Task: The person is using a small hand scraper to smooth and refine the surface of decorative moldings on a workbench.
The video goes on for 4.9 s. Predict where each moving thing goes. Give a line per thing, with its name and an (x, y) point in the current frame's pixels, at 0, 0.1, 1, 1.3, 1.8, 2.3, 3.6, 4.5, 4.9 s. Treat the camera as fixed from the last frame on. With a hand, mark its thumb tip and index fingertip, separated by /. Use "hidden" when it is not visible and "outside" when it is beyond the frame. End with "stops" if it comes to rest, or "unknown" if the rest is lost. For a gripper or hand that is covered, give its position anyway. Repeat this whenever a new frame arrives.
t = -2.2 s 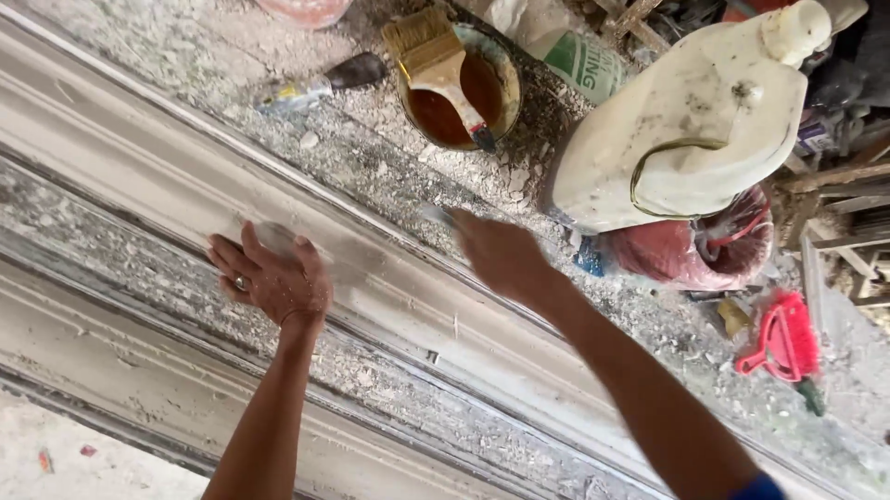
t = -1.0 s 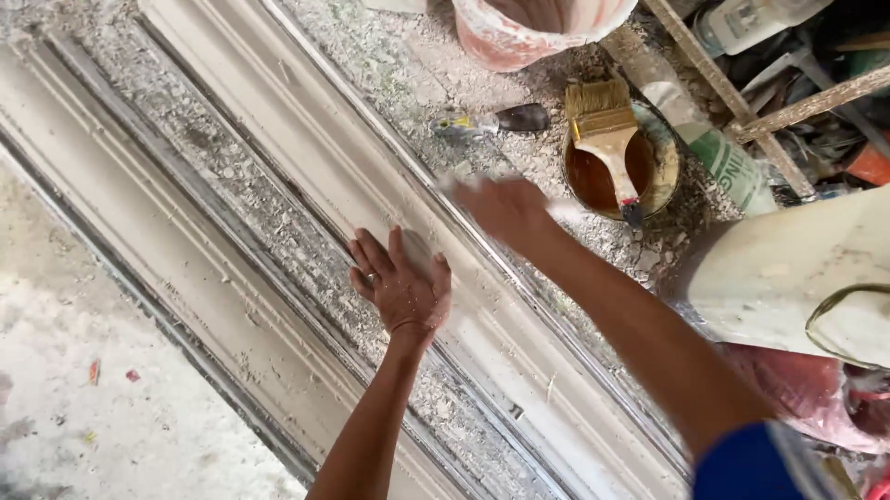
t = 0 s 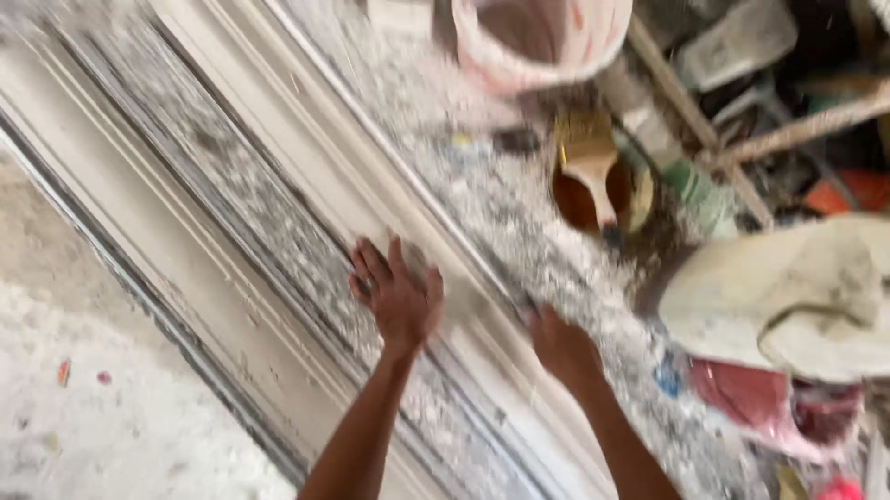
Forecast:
small metal hand scraper: (530, 308) (550, 327) (420, 176) (544, 328) (571, 359) (494, 300) (302, 69) (499, 288) (334, 70)
left hand: (431, 264)/(391, 233) (431, 266)/(391, 237) (431, 266)/(391, 236) (431, 267)/(391, 236) (429, 267)/(391, 239) (421, 263)/(391, 240) (215, 12)/outside outside (221, 17)/outside
right hand: (524, 317)/(537, 317) (537, 340)/(550, 345) (418, 192)/(436, 202) (527, 332)/(541, 344) (560, 347)/(564, 369) (499, 312)/(499, 294) (296, 67)/(306, 77) (500, 294)/(502, 294) (329, 105)/(340, 108)

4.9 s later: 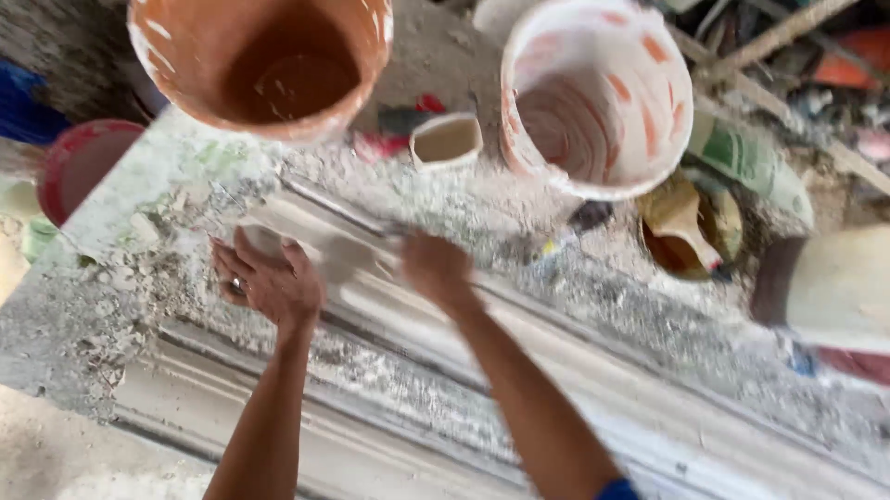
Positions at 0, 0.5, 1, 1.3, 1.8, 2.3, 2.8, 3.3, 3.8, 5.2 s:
small metal hand scraper: (400, 232) (454, 264) (496, 289) (296, 190) (315, 186) (302, 183) (477, 267) (376, 206) (332, 188) (382, 219)
left hand: (293, 246)/(242, 234) (295, 247)/(242, 235) (247, 226)/(220, 224) (272, 232)/(231, 226) (267, 229)/(223, 221) (269, 230)/(223, 221) (254, 220)/(222, 215) (269, 225)/(220, 219) (264, 225)/(217, 220) (270, 228)/(226, 220)
right hand: (414, 269)/(418, 262) (450, 278)/(466, 284) (477, 287)/(491, 300) (301, 204)/(317, 221) (324, 207)/(350, 219) (322, 191)/(349, 204) (513, 257)/(478, 248) (414, 228)/(388, 211) (371, 204)/(345, 188) (404, 228)/(380, 218)

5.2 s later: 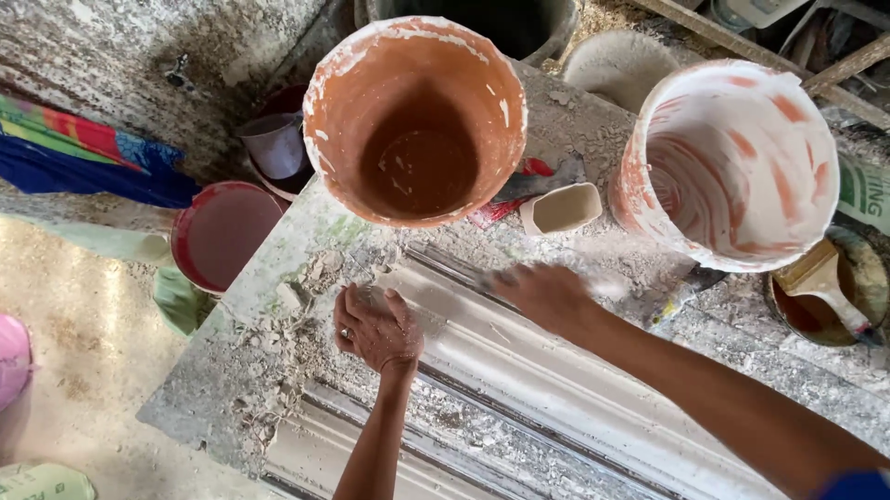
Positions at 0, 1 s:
small metal hand scraper: (495, 279) (777, 426)
right hand: (517, 288)/(494, 279) (770, 451)/(766, 448)

